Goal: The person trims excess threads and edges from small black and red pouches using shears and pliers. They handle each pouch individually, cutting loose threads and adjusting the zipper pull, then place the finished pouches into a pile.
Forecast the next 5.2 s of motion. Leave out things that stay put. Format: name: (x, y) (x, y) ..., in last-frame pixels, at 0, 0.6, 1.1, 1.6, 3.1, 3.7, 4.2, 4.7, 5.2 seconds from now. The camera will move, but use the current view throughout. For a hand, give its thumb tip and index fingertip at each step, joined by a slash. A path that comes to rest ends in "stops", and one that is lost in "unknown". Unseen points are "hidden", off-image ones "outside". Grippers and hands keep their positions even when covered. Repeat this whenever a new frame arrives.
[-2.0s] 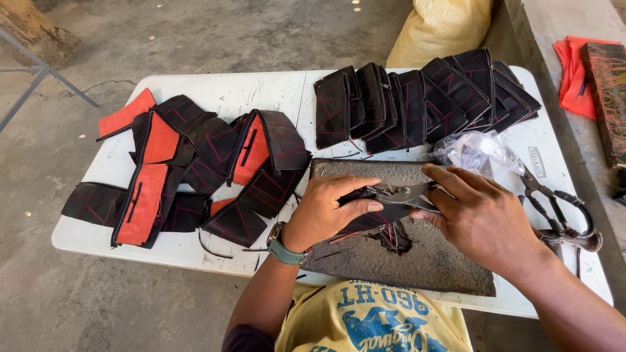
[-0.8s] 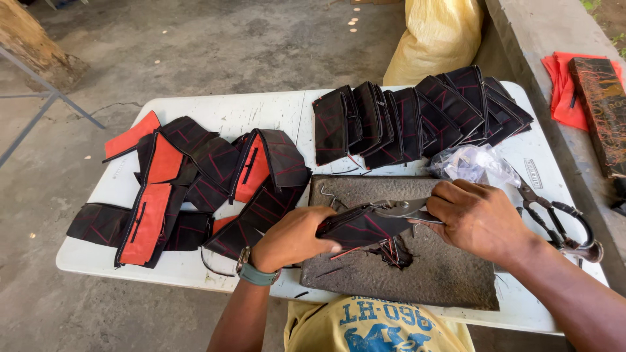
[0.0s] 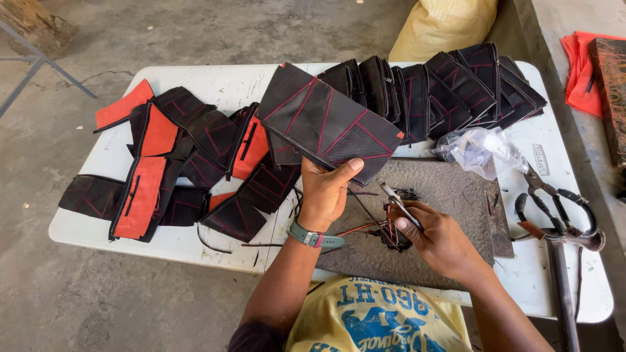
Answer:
black pouch with red stitching: (330, 122) (343, 128) (344, 128) (344, 140) (346, 160) (416, 177) (402, 197) (410, 201) (409, 204)
metal pliers: (401, 206) (400, 208) (399, 213) (397, 212) (438, 244) stops
large shears with wrapped handles: (548, 196) (548, 196) (548, 196) (548, 196) (590, 191) (534, 157) (503, 173) (487, 210) (484, 214)
left hand: (358, 163)/(338, 131) (373, 174)/(368, 152) (372, 173)/(369, 154) (364, 172)/(360, 154) (345, 169)/(340, 151) (412, 188)/(391, 135) (397, 176)/(401, 168) (402, 188)/(403, 177) (405, 194)/(405, 180)
right hand: (398, 221)/(395, 212) (393, 220)/(408, 226) (392, 226)/(390, 218) (388, 228)/(399, 231) (545, 220)/(558, 204) (434, 188)/(448, 170) (439, 208)/(454, 189) (469, 231)/(505, 215) (479, 239)/(504, 216)

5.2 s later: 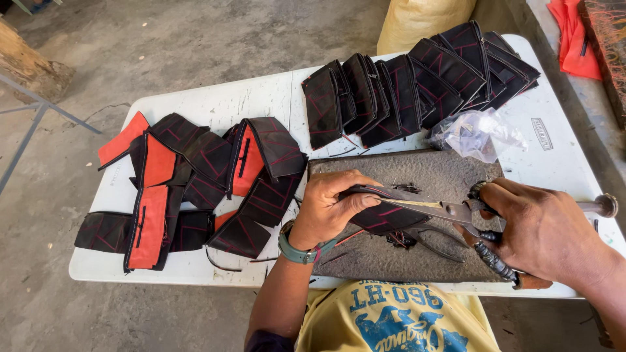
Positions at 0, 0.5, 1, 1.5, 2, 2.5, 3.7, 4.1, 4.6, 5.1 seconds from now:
black pouch with red stitching: (385, 211) (388, 226) (382, 231) (381, 218) (366, 164) (354, 182) (388, 209) (429, 177) (419, 176) (403, 177)
large shears with wrapped handles: (460, 213) (447, 217) (443, 220) (430, 185) (450, 181) (443, 184) (480, 171) (508, 157) (493, 166) (506, 165)
left hand: (379, 202)/(380, 188) (383, 214)/(383, 201) (385, 219)/(382, 206) (394, 201)/(387, 182) (351, 178)/(351, 164) (349, 197)/(351, 183) (372, 201)/(375, 190) (384, 216)/(374, 216) (369, 205)/(366, 200) (347, 199)/(346, 191)
right hand: (469, 233)/(492, 207) (457, 233)/(475, 205) (459, 230)/(471, 213) (405, 215)/(415, 193) (403, 206)/(409, 195) (401, 215)/(414, 203) (429, 195)/(432, 174) (475, 167)/(489, 177) (457, 175)/(464, 170) (451, 186)/(449, 157)

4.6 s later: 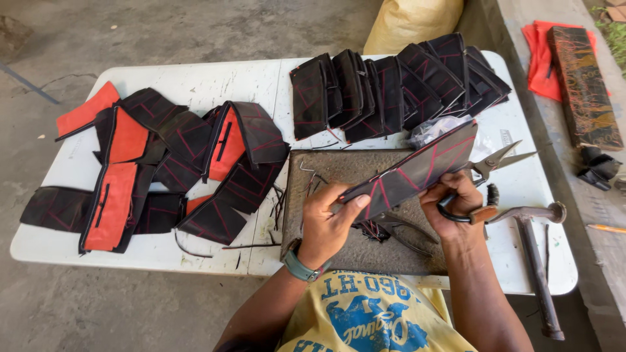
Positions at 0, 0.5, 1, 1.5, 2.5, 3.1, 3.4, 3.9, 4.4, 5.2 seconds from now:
black pouch with red stitching: (413, 174) (410, 171) (368, 189) (367, 192) (351, 143) (366, 170) (379, 199) (374, 172) (373, 181) (290, 82)
large shears with wrapped handles: (481, 171) (500, 168) (496, 169) (473, 169) (465, 184) (455, 174) (477, 160) (478, 155) (477, 171) (555, 150)
left hand: (366, 197)/(363, 192) (342, 191)/(340, 183) (324, 180)/(322, 172) (318, 171)/(316, 165) (355, 158)/(347, 131) (366, 187)/(369, 154) (370, 215)/(381, 179) (369, 192)/(383, 190) (338, 184)/(354, 159) (308, 85)/(308, 92)
right hand: (446, 177)/(453, 173) (443, 186)/(443, 157) (429, 195)/(447, 173) (417, 196)/(438, 183) (402, 200)/(418, 190) (405, 204)/(412, 191) (418, 189)/(430, 174) (430, 200)/(426, 184) (419, 208)/(428, 188) (543, 177)/(557, 168)

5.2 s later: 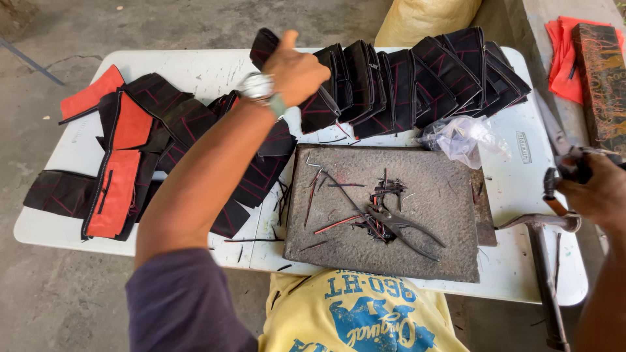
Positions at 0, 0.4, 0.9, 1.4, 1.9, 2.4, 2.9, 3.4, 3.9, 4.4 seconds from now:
black pouch with red stitching: (293, 80) (325, 85) (312, 88) stops
large shears with wrapped handles: (567, 156) (522, 175) (517, 170) (523, 180) (523, 180) (523, 180) (517, 168) (563, 156) (462, 221) (512, 172)
long strip of black and red panels: (186, 122) (186, 122) (191, 132) (194, 130) (244, 144) (260, 137) (239, 137) (238, 135) (251, 123) (253, 151)
left hand: (313, 81)/(313, 88) (319, 94)/(328, 78) (269, 155)/(254, 164) (319, 159)/(318, 165) (274, 173)/(301, 165) (274, 159)/(275, 142) (289, 168)/(283, 153) (281, 157)/(275, 144) (358, 137)/(365, 109) (381, 165)/(401, 154)
right hand: (552, 184)/(568, 175) (531, 198)/(548, 185) (511, 189)/(526, 177) (414, 214)/(394, 188) (509, 243)/(519, 222) (489, 214)/(501, 198) (527, 202)/(544, 177) (557, 183)/(575, 180) (431, 208)/(442, 185) (483, 168)/(508, 166)

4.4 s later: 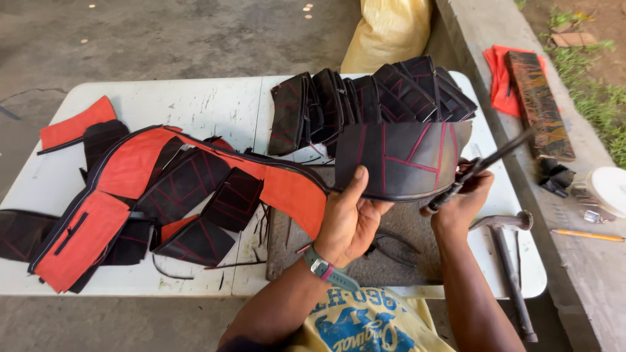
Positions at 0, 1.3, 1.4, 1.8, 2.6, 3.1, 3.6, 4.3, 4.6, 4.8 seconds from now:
large shears with wrapped handles: (471, 172) (407, 179) (385, 187) (373, 194) (373, 192) (373, 191) (371, 182) (359, 179) (359, 179) (351, 179)
long strip of black and red panels: (240, 161) (233, 159) (232, 160) (227, 160) (227, 152) (227, 152) (228, 138) stops
left hand: (358, 172)/(375, 162) (283, 174)/(273, 175) (279, 173)/(272, 170) (280, 173)/(262, 159) (282, 170)/(270, 156) (282, 170)/(269, 157) (285, 161)/(278, 148) (279, 155)/(267, 141) stops
right hand: (449, 172)/(469, 169) (411, 197)/(427, 183) (398, 200)/(409, 184) (393, 206)/(401, 188) (392, 203)/(395, 188) (392, 202)/(397, 184) (395, 191)/(397, 174) (378, 192)/(385, 172) (378, 192)/(385, 172) (368, 193)/(373, 172)

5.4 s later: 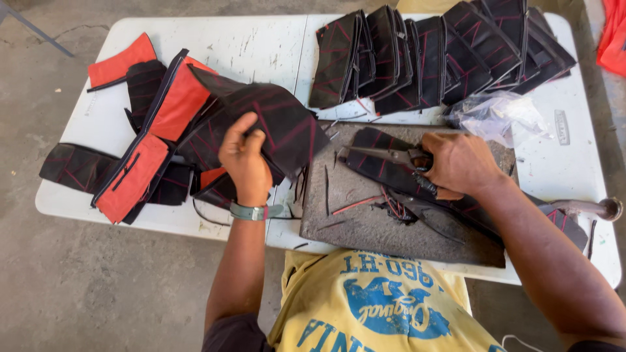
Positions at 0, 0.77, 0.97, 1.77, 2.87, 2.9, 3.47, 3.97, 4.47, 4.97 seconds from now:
large shears with wrapped handles: (405, 158) (409, 150) (416, 137) (544, 172) (445, 140) (447, 141) (492, 190) (482, 180) (522, 176) (483, 179)
short black two-panel piece with red lining: (469, 205) (469, 205) (456, 197) (370, 221) (374, 226) (374, 227) (384, 216) (389, 219) stops
left hand: (260, 129)/(252, 112) (360, 173)/(338, 163) (365, 169)/(347, 154) (410, 178)/(412, 154) (420, 180)/(418, 166) (419, 180)/(418, 166) (414, 171)/(415, 158) (420, 178)/(423, 170) stops
right hand: (426, 163)/(434, 151) (424, 161)/(434, 140) (427, 155)/(436, 138) (522, 173)/(557, 176) (429, 159)/(453, 158) (430, 159)/(453, 156) (501, 209)/(524, 195) (491, 193)/(519, 182) (530, 179)/(544, 188) (497, 195)/(517, 183)

